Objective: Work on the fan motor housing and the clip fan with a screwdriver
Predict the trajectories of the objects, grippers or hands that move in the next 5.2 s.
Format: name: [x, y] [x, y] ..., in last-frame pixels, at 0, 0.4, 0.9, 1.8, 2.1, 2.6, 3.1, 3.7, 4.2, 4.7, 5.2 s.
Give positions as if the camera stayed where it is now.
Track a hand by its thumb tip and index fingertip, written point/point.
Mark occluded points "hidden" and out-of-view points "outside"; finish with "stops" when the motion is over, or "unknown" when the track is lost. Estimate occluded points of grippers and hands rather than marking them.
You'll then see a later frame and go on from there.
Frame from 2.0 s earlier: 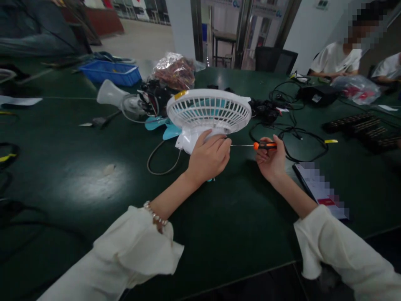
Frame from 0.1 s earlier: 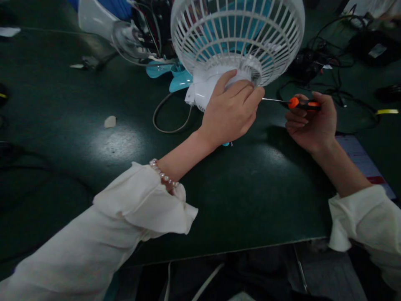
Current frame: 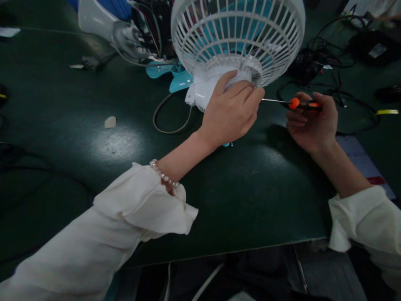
white clip fan with grille: [233, 52] [234, 48] [231, 52] [229, 58] stops
orange and black screwdriver: [298, 104] [306, 102] [300, 104] [291, 108] [288, 110] [293, 106] [295, 109] [296, 106] [296, 103] [295, 108] [295, 107]
left hand: [257, 107]/[264, 100] [256, 106]/[263, 99] [254, 108]/[257, 100] [250, 111]/[254, 101] stops
right hand: [313, 95]/[302, 96] [352, 79]/[330, 86] [336, 89]/[337, 82] [313, 107]/[314, 89] [303, 100]/[297, 96] [316, 104]/[315, 90] [328, 96]/[324, 87] [330, 99]/[324, 88] [338, 92]/[319, 89] [322, 96]/[317, 93] [324, 102]/[316, 91]

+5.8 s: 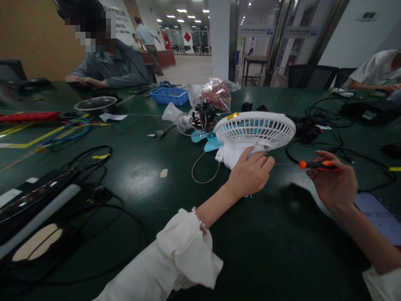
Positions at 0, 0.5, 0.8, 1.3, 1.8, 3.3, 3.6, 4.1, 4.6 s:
white clip fan with grille: [253, 138] [253, 138] [253, 138] [253, 137] [261, 130] [267, 116] stops
orange and black screwdriver: [306, 165] [307, 167] [308, 168] [309, 168] [317, 163] [299, 170] [295, 173] [293, 175] [293, 177]
left hand: [269, 170]/[271, 162] [269, 171]/[271, 162] [269, 170]/[271, 163] [269, 170]/[272, 162] [275, 160]/[279, 150] [273, 147]/[283, 126] [233, 126]/[232, 103] [213, 118]/[202, 99] [207, 120]/[201, 102]
right hand: [333, 163]/[322, 154] [325, 161]/[318, 160] [330, 161]/[319, 166] [325, 164]/[315, 166] [330, 161]/[319, 162] [283, 178]/[280, 172] [281, 182]/[277, 176] [279, 184]/[274, 180] [279, 186]/[273, 181]

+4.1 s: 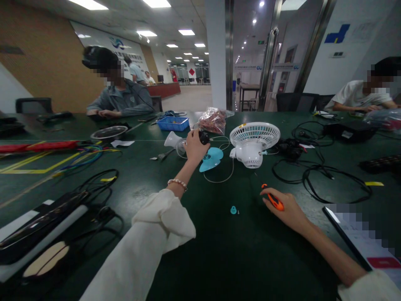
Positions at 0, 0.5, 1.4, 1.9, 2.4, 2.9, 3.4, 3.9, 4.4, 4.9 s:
orange and black screwdriver: [268, 192] [267, 194] [269, 192] [278, 188] stops
fan motor with blue blades: [202, 140] [201, 143] [199, 164] [193, 173] [199, 181] [199, 184] [199, 181] stops
small teal plastic knob: [233, 210] [233, 210] [233, 210] [233, 210] [233, 210] [234, 214] [236, 216] [238, 212] [230, 205] [222, 199]
left hand: [209, 144]/[200, 129] [204, 146]/[198, 132] [200, 167]/[199, 149] [195, 174]/[190, 155] [202, 185]/[204, 163] [189, 186]/[187, 165] [237, 251]/[243, 247] [233, 225]/[242, 218] [235, 226]/[239, 217] [218, 199]/[219, 190]
right hand: [265, 201]/[261, 197] [265, 203]/[260, 199] [264, 203]/[262, 192] [263, 204]/[257, 193] [250, 224]/[240, 206] [238, 216]/[231, 216] [241, 219]/[234, 216] [237, 217]/[236, 219] [235, 227]/[234, 225] [234, 226]/[231, 224]

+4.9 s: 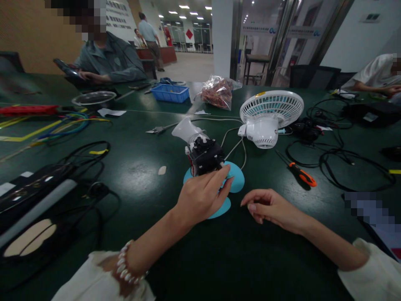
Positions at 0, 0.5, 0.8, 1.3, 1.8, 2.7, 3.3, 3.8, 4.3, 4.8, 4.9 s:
small teal plastic knob: [236, 181] [226, 173] [227, 171] [226, 170] hidden hidden hidden hidden hidden hidden hidden
right hand: [247, 210]/[241, 208] [246, 211]/[242, 210] [247, 210]/[242, 211] [247, 215]/[243, 216] stops

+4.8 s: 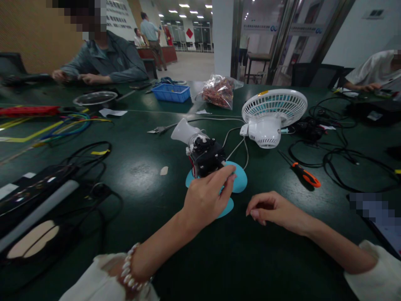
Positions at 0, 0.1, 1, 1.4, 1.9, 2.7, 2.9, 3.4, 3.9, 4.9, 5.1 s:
small teal plastic knob: hidden hidden [231, 170] hidden hidden [247, 192] [249, 191] [252, 187] [226, 175] stops
left hand: [232, 179]/[236, 171] [229, 180]/[236, 171] [232, 175]/[232, 166] [230, 177]/[234, 169] [228, 181]/[235, 171] [249, 204]/[254, 202] [250, 204]/[254, 201] [251, 206]/[259, 192] [203, 158]/[206, 137] [210, 164]/[213, 144] [210, 164]/[213, 143]
right hand: [250, 217]/[246, 217] [250, 217]/[246, 217] [250, 217]/[247, 218] [250, 218]/[247, 217] [250, 217]/[247, 218] [253, 199]/[248, 199] [255, 191]/[253, 201] [256, 194]/[253, 196] [231, 181]/[230, 179] [231, 177]/[231, 178] [230, 176]/[229, 175]

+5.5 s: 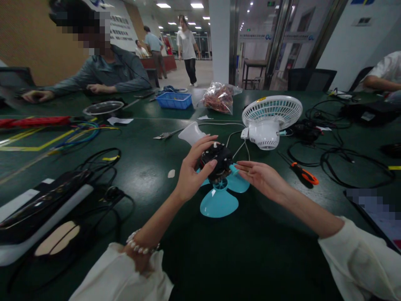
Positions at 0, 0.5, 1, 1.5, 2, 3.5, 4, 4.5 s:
right hand: [246, 173]/[240, 163] [240, 168]/[236, 168] [246, 162]/[241, 164] [247, 170]/[247, 166] [240, 177]/[239, 175] [237, 176]/[239, 174] stops

